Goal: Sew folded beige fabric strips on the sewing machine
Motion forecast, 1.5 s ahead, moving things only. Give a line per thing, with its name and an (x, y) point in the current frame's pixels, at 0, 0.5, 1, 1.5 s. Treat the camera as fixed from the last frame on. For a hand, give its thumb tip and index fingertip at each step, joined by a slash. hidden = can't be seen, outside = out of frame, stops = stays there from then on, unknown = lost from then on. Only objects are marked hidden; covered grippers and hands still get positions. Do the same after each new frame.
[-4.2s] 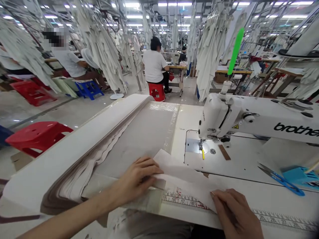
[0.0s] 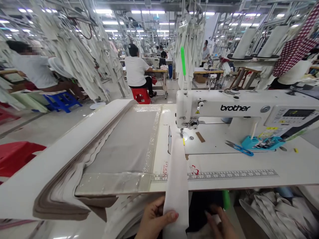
folded beige fabric strip: (177, 189) (171, 192) (180, 180) (179, 177)
left hand: (178, 214)/(178, 203) (167, 210)/(173, 211) (175, 210)/(179, 208) (177, 208)/(181, 214)

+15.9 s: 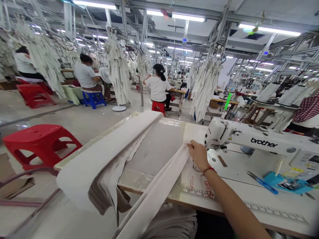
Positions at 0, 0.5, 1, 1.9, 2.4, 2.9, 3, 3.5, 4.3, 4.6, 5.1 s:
folded beige fabric strip: (157, 189) (155, 183) (162, 179) (174, 171) (174, 171) (181, 171) (182, 171) (177, 174) (180, 170) (175, 170) (165, 164)
right hand: (187, 144)/(189, 148) (185, 144)/(187, 143) (217, 183)/(217, 175) (233, 198)/(223, 193) (234, 188)/(228, 184) (229, 194)/(227, 193) (229, 193)/(226, 193) (224, 199)/(219, 195) (229, 212)/(232, 224) (225, 209)/(224, 218) (215, 184)/(211, 194)

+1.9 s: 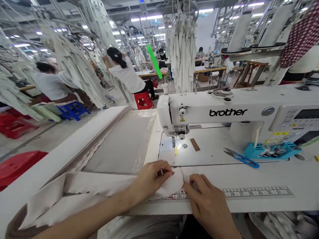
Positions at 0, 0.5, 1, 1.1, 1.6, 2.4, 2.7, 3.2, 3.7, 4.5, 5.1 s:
folded beige fabric strip: (95, 186) (91, 187) (84, 192) (81, 193) (65, 203) (61, 199) (72, 194) (74, 183) (100, 168) (132, 171) (127, 171)
left hand: (172, 172)/(171, 176) (172, 176)/(167, 178) (170, 190)/(164, 192) (165, 194)/(162, 193) (147, 207)/(152, 213) (162, 207)/(153, 202) (160, 198)/(157, 190) (158, 161)/(161, 157) (162, 156)/(161, 155) (170, 142)/(169, 140) (170, 143)/(169, 140)
right hand: (196, 191)/(184, 188) (194, 180)/(187, 177) (182, 193)/(177, 194) (180, 193)/(176, 195) (170, 205)/(169, 198) (156, 237)/outside (165, 223)/(165, 235) (166, 183)/(165, 195) (172, 171)/(171, 179) (175, 161)/(168, 153) (177, 160)/(168, 153)

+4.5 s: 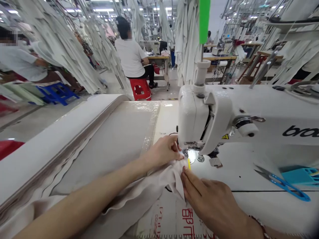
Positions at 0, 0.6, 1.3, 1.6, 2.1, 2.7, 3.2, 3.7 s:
folded beige fabric strip: (127, 209) (119, 210) outside (76, 214) (78, 211) (74, 208) (91, 217) (84, 216)
left hand: (184, 157)/(181, 151) (183, 157)/(181, 151) (176, 178)/(184, 180) (181, 186)/(186, 189) (181, 186)/(187, 188) (176, 177)/(187, 179) (175, 158)/(185, 161) (168, 141)/(169, 137)
right hand: (193, 188)/(181, 175) (196, 187)/(181, 174) (190, 183)/(182, 178) (201, 182)/(184, 181) (208, 197)/(185, 183) (208, 185)/(187, 179) (208, 176)/(189, 169) (204, 173)/(188, 166)

